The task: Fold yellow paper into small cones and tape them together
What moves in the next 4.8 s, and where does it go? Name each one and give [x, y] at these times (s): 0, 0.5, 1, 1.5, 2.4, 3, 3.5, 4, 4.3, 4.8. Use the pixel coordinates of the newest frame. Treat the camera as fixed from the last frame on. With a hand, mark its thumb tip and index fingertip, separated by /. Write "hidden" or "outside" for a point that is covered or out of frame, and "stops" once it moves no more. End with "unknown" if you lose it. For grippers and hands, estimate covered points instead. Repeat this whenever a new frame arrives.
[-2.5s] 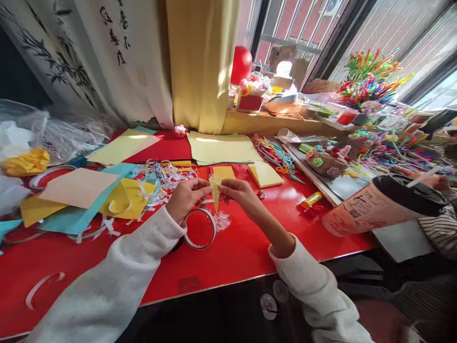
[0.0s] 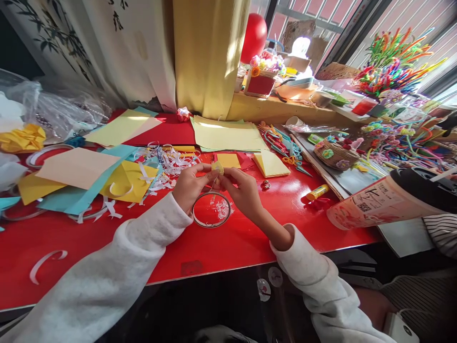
thin roll of white tape: [211, 210] [211, 210] [210, 200] [212, 208] [213, 211] [214, 215] [214, 211] [213, 213] [213, 215] [214, 217]
left hand: [223, 170]/[220, 169] [225, 175]/[225, 167] [216, 168]/[213, 157] [220, 171]/[213, 167] [218, 172]/[213, 170] [219, 171]/[213, 173] [225, 175]/[222, 167] [225, 176]/[222, 174] [226, 178]/[223, 176] [228, 180]/[224, 179]

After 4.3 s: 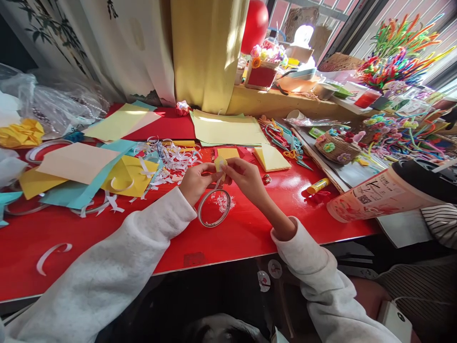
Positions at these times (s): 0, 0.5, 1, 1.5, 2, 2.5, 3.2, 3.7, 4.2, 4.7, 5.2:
folded pale yellow paper cone: [221, 167] [222, 170] [224, 169] [226, 170] [228, 169] [229, 170] [233, 169] [234, 168] [234, 158] [237, 157] [240, 154]
thin roll of white tape: [214, 208] [216, 211] [212, 212] [215, 213] [213, 212] [211, 214] [226, 217] [233, 212] [222, 200] [214, 200] [214, 200]
left hand: [227, 171]/[224, 169] [229, 173]/[225, 172] [230, 175]/[230, 174] [233, 178]/[229, 171] [232, 179]/[228, 175] [234, 180]/[226, 181] [237, 185]/[232, 187] [237, 186]/[234, 187] [226, 179]/[226, 176] [230, 172]/[222, 174] [232, 174]/[224, 176]
right hand: [223, 167]/[221, 169] [222, 166]/[224, 172] [227, 161]/[230, 172] [229, 160]/[227, 166] [233, 159]/[233, 166] [232, 159]/[232, 166] [239, 155]/[238, 163] [241, 153]/[238, 161] [232, 159]/[230, 165] [235, 159]/[233, 164] [238, 156]/[235, 159]

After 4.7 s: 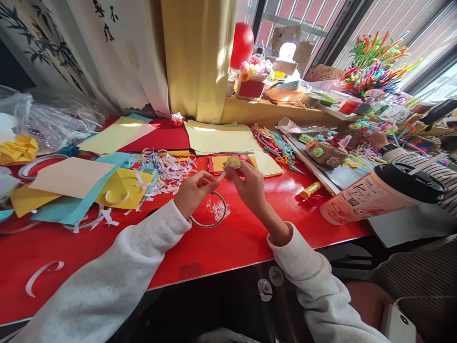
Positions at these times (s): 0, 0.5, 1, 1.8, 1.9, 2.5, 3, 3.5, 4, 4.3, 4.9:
folded pale yellow paper cone: [229, 167] [232, 164] [232, 164] [232, 165] [231, 165] [228, 166] [229, 171] [225, 181] [195, 156] [185, 148] [161, 131]
thin roll of white tape: [208, 210] [208, 210] [208, 211] [208, 212] [208, 212] [211, 215] [210, 217] [219, 221] [208, 201] [206, 198] [197, 189]
left hand: [223, 182]/[215, 184] [225, 184]/[217, 185] [224, 184]/[214, 189] [225, 186]/[218, 186] [225, 187]/[220, 190] [226, 189]/[225, 193] [225, 193]/[222, 199] [230, 193]/[232, 191] [212, 169]/[206, 168] [200, 161]/[195, 162] [174, 143]/[175, 148]
right hand: [227, 169]/[226, 173] [230, 166]/[227, 169] [228, 167]/[225, 170] [227, 167]/[226, 172] [228, 166]/[227, 171] [223, 172]/[224, 178] [228, 165]/[219, 173] [226, 167]/[212, 176] [212, 185]/[212, 190] [211, 182]/[208, 174] [168, 229]/[176, 222]

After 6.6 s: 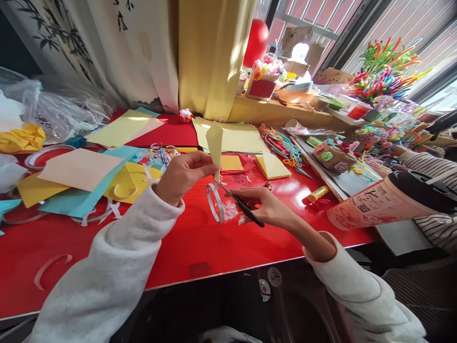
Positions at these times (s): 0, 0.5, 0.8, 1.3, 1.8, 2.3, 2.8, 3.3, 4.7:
folded pale yellow paper cone: [215, 146] [212, 147] [208, 148] [212, 150] [210, 151] [211, 151] [204, 149] [189, 139] [225, 197]
black-handled scissors: [241, 205] [238, 206] [238, 206] [237, 206] [237, 206] [235, 206] [232, 203] [227, 202] [233, 227]
left hand: [225, 168]/[217, 165] [223, 167]/[212, 167] [218, 167]/[209, 170] [223, 168]/[214, 173] [223, 168]/[211, 173] [222, 169]/[213, 173] [211, 160]/[205, 164] [210, 157]/[209, 156] [223, 191]/[222, 186]
right hand: [234, 225]/[223, 196] [228, 219]/[222, 201] [229, 219]/[220, 200] [229, 216]/[221, 201] [229, 215]/[223, 205] [228, 216]/[225, 207] [225, 215]/[224, 205] [234, 209]/[229, 181] [230, 200]/[231, 199]

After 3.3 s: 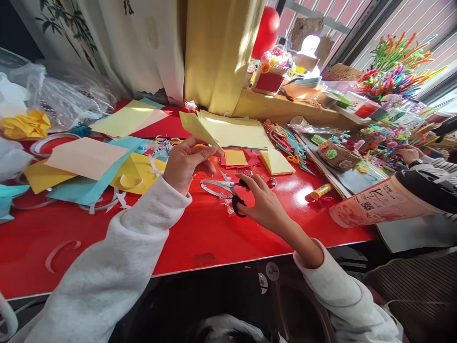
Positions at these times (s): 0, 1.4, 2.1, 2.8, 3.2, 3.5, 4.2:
folded pale yellow paper cone: [199, 130] [231, 191] [237, 181] [235, 185] [237, 189] [244, 199] [263, 205]
black-handled scissors: [235, 194] [240, 218] stops
left hand: [220, 148]/[218, 148] [228, 185]/[227, 179] [240, 175]/[233, 167] [241, 176]/[233, 184] [242, 176]/[243, 178] [240, 176]/[244, 181] [230, 193]/[230, 193]
right hand: [239, 202]/[236, 174] [235, 193]/[236, 193] [239, 182]/[231, 186] [236, 191]/[232, 200] [238, 196]/[235, 204] [247, 204]/[246, 214] [264, 203]/[261, 200]

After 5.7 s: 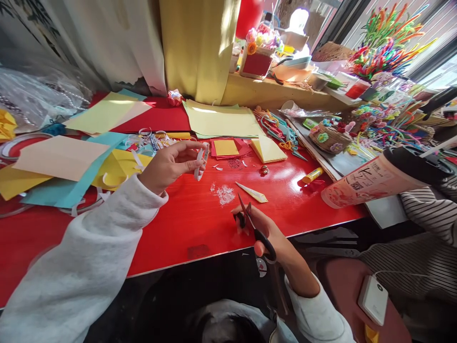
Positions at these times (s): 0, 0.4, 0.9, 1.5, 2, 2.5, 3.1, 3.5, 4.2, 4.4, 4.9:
thin roll of white tape: [201, 162] [191, 151] [204, 180] [207, 185] stops
black-handled scissors: [251, 226] [249, 220] [240, 233] [240, 232] [241, 227] stops
left hand: [205, 164]/[206, 147] [205, 163]/[203, 155] [210, 170]/[213, 158] [212, 174]/[216, 160] [215, 175]/[213, 165] [215, 176]/[215, 168] [214, 174]/[216, 163] [216, 174]/[218, 165] stops
right hand: [256, 254]/[233, 212] [249, 236]/[232, 216] [229, 255]/[224, 226] [229, 253]/[225, 226] [233, 247]/[226, 223] stops

